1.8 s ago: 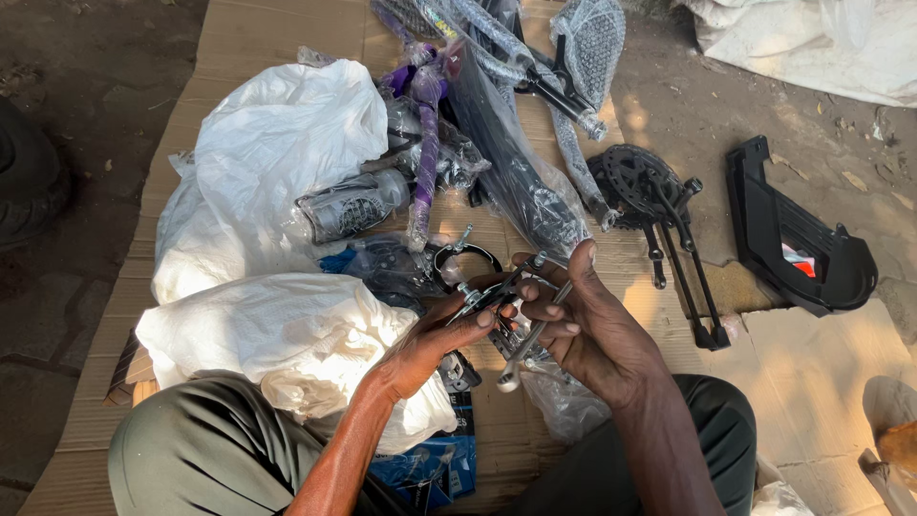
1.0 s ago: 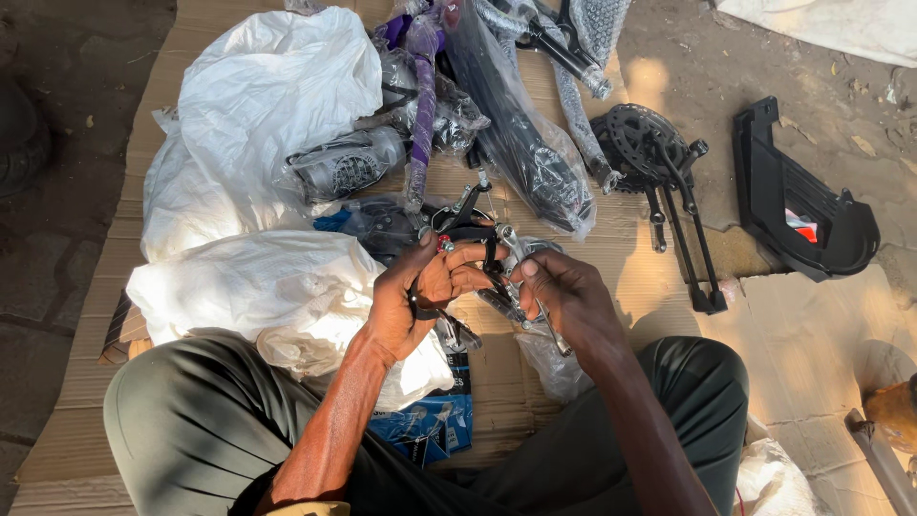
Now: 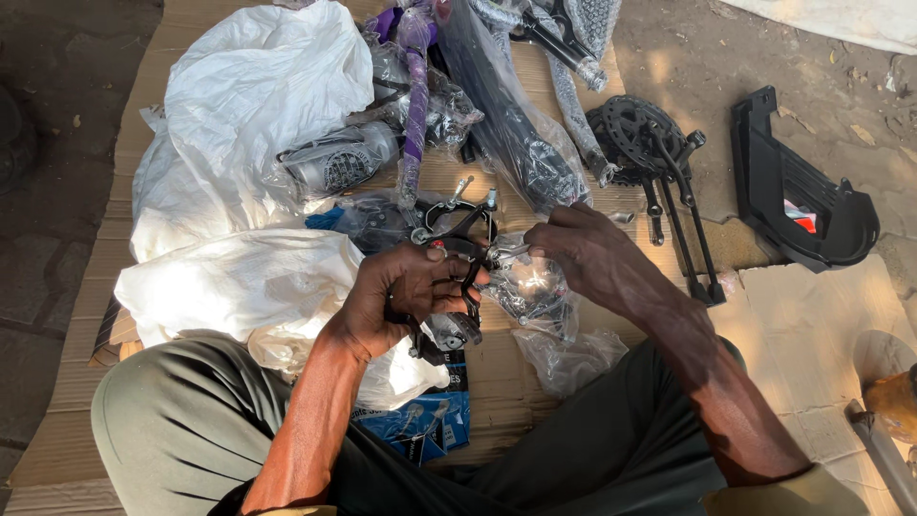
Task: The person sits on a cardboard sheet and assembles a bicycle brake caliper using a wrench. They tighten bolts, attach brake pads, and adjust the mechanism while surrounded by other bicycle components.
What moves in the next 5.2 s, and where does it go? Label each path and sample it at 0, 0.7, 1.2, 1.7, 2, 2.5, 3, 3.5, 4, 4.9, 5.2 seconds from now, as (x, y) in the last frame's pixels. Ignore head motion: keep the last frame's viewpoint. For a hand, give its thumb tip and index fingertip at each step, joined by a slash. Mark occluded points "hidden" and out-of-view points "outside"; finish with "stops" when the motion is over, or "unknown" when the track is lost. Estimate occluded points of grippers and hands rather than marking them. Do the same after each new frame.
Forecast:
black brake caliper with red washer: (453, 261) (409, 222) (435, 266) (438, 267) (439, 255) (418, 232) (428, 228) (431, 224) (394, 224) (466, 260) (399, 245)
silver ring wrench: (559, 235) (476, 259) (495, 294) (534, 261) (596, 164) (481, 321) (481, 321) (481, 321) (498, 279) (557, 190) (527, 251)
left hand: (433, 247)/(476, 257) (383, 218)/(433, 217) (412, 274)/(470, 243) (408, 265)/(460, 268) (429, 255)/(446, 245) (409, 243)/(438, 223) (430, 263)/(451, 225) (435, 253)/(447, 224) (364, 228)/(413, 194) (463, 294)/(470, 257) (383, 245)/(424, 199)
right hand: (551, 257)/(534, 247) (476, 238)/(468, 260) (497, 266)/(491, 302) (517, 265)/(521, 267) (567, 214)/(552, 203) (480, 233)/(474, 236) (459, 212)/(456, 221) (475, 239)/(483, 242) (502, 281)/(480, 272) (522, 256)/(507, 251) (501, 286)/(494, 277)

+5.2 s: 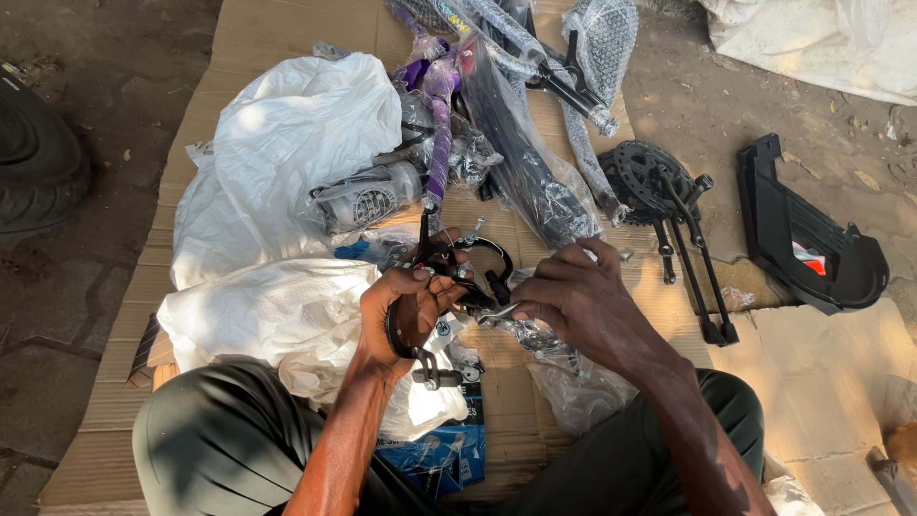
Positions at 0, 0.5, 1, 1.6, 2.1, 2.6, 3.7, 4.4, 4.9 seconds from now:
black brake caliper with red washer: (430, 280) (473, 301) (476, 310) (436, 296) (464, 287) (448, 271) (480, 286) (485, 298) (490, 301)
silver ring wrench: (552, 290) (516, 375) (516, 375) (516, 375) (516, 375) (516, 375) (557, 271) (543, 294) (588, 251)
left hand: (416, 280)/(453, 237) (475, 314)/(487, 277) (489, 331)/(496, 292) (423, 274)/(464, 251) (470, 303)/(465, 280) (442, 273)/(466, 263) (472, 270)/(506, 281) (478, 295)/(505, 294) (486, 301)/(512, 306)
right hand: (524, 321)/(518, 313) (497, 277)/(496, 274) (595, 221)/(592, 218) (443, 404)/(503, 295) (459, 369)/(488, 311) (494, 335)/(493, 299) (529, 274)/(528, 269) (521, 293)/(516, 301) (555, 285)/(547, 275)

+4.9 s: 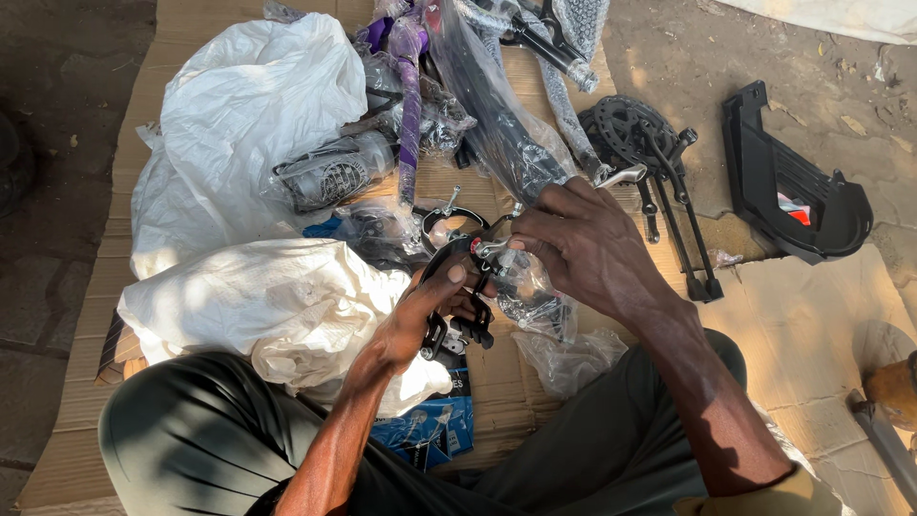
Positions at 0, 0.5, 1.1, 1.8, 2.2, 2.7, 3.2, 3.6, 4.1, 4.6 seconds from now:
black brake caliper with red washer: (461, 269) (450, 265) (453, 261) (445, 255) (449, 243) (430, 236) (655, 229) (826, 278) (814, 305) (789, 316)
silver ring wrench: (562, 211) (512, 257) (538, 250) (513, 258) (499, 270) (503, 298) (493, 333) stops
left hand: (455, 269)/(487, 273) (454, 279)/(480, 256) (454, 268)/(483, 262) (459, 279)/(479, 262) (456, 274)/(471, 247) (455, 260)/(430, 212) (434, 237)/(442, 222) (399, 242)/(381, 231) (435, 285)/(456, 269) (462, 252)/(449, 250)
right hand: (529, 249)/(521, 238) (490, 251)/(492, 263) (524, 258)/(520, 255) (495, 252)/(490, 270) (484, 249)/(478, 284) (472, 327)/(502, 241) (677, 310)/(602, 252) (855, 285)/(775, 285) (833, 335)/(814, 351) (842, 339)/(836, 342)

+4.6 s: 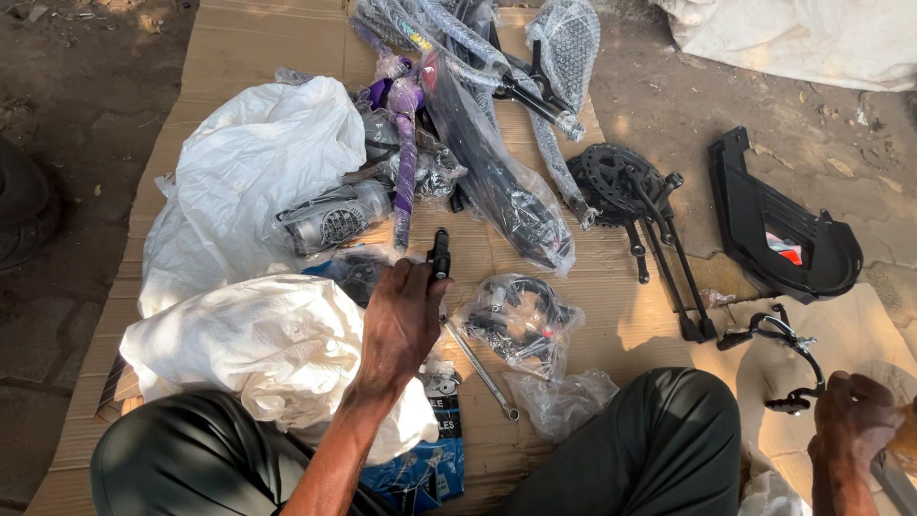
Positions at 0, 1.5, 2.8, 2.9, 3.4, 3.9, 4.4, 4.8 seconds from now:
black brake caliper: (438, 261) (427, 298) (450, 335) (450, 337) (449, 337) (450, 330) stops
silver ring wrench: (480, 370) (455, 342) (489, 306) (485, 307) (480, 317) (501, 306) (484, 310) (482, 304)
left hand: (445, 283)/(433, 281) (380, 274)/(447, 300) (444, 289)/(475, 321) (449, 289)/(473, 332) (453, 315)/(474, 321) (452, 302)/(464, 315) (449, 287)/(476, 317) (452, 290)/(477, 320)
right hand: (834, 366)/(830, 369) (463, 359)/(457, 370) (477, 318)/(479, 324) (476, 321)/(477, 323) (479, 331)/(483, 317) (480, 323)/(487, 303) (479, 320)/(483, 308) (475, 316)/(485, 315)

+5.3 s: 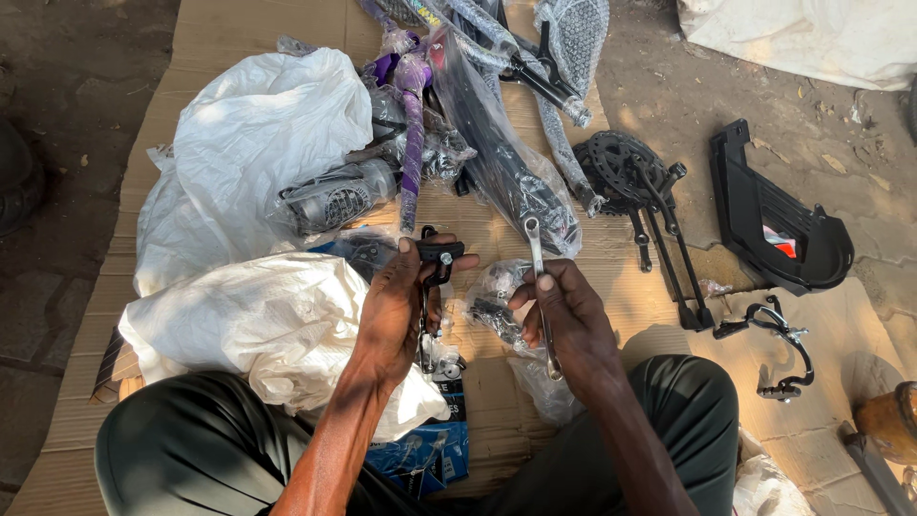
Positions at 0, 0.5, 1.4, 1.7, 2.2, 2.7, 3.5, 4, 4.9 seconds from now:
black brake caliper: (433, 284) (445, 280) (446, 283) (450, 274) (451, 276) (447, 276) (474, 288) (456, 294) (505, 321)
silver ring wrench: (543, 298) (558, 275) (482, 324) (540, 289) (564, 244) (505, 305) (495, 357) (510, 345) (555, 358)
left hand: (404, 241)/(449, 244) (447, 257)/(479, 263) (441, 255)/(477, 255) (450, 256)/(480, 253) (457, 260)/(482, 263) (436, 247)/(468, 245) (448, 273)/(452, 264) (458, 262)/(471, 278) (519, 340)/(500, 354)
right hand: (542, 282)/(524, 288) (515, 291)/(512, 279) (479, 304)/(467, 322) (502, 296)/(503, 287) (519, 284)/(512, 272) (493, 305)/(493, 305) (494, 318)/(481, 317) (504, 330)/(497, 316) (556, 360)/(552, 363)

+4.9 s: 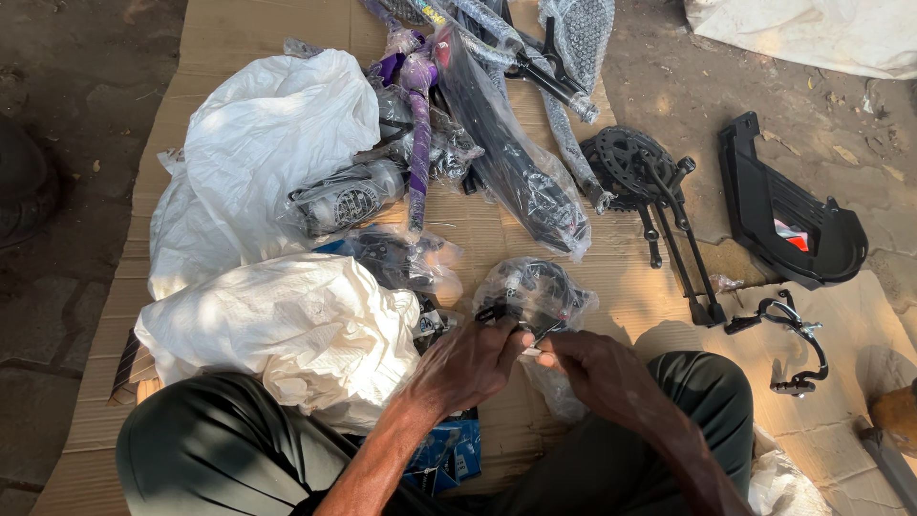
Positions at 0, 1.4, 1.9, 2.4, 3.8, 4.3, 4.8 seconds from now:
black brake caliper: (509, 318) (486, 313) (479, 311) (467, 306) (452, 302) (441, 286) (441, 276)
silver ring wrench: (559, 354) (533, 330) (524, 326) (527, 312) (485, 311) (518, 284) (545, 271)
left hand: (523, 337)/(504, 352) (491, 310)/(481, 309) (482, 304)/(475, 308) (476, 279)/(479, 280) (441, 264)/(469, 288) (407, 250)/(455, 247) (413, 245)/(460, 244)
right hand: (560, 356)/(556, 359) (502, 311)/(506, 329) (491, 307)/(498, 308) (486, 302)/(483, 280) (475, 295)/(479, 279) (472, 305)/(491, 288) (511, 292)/(511, 283)

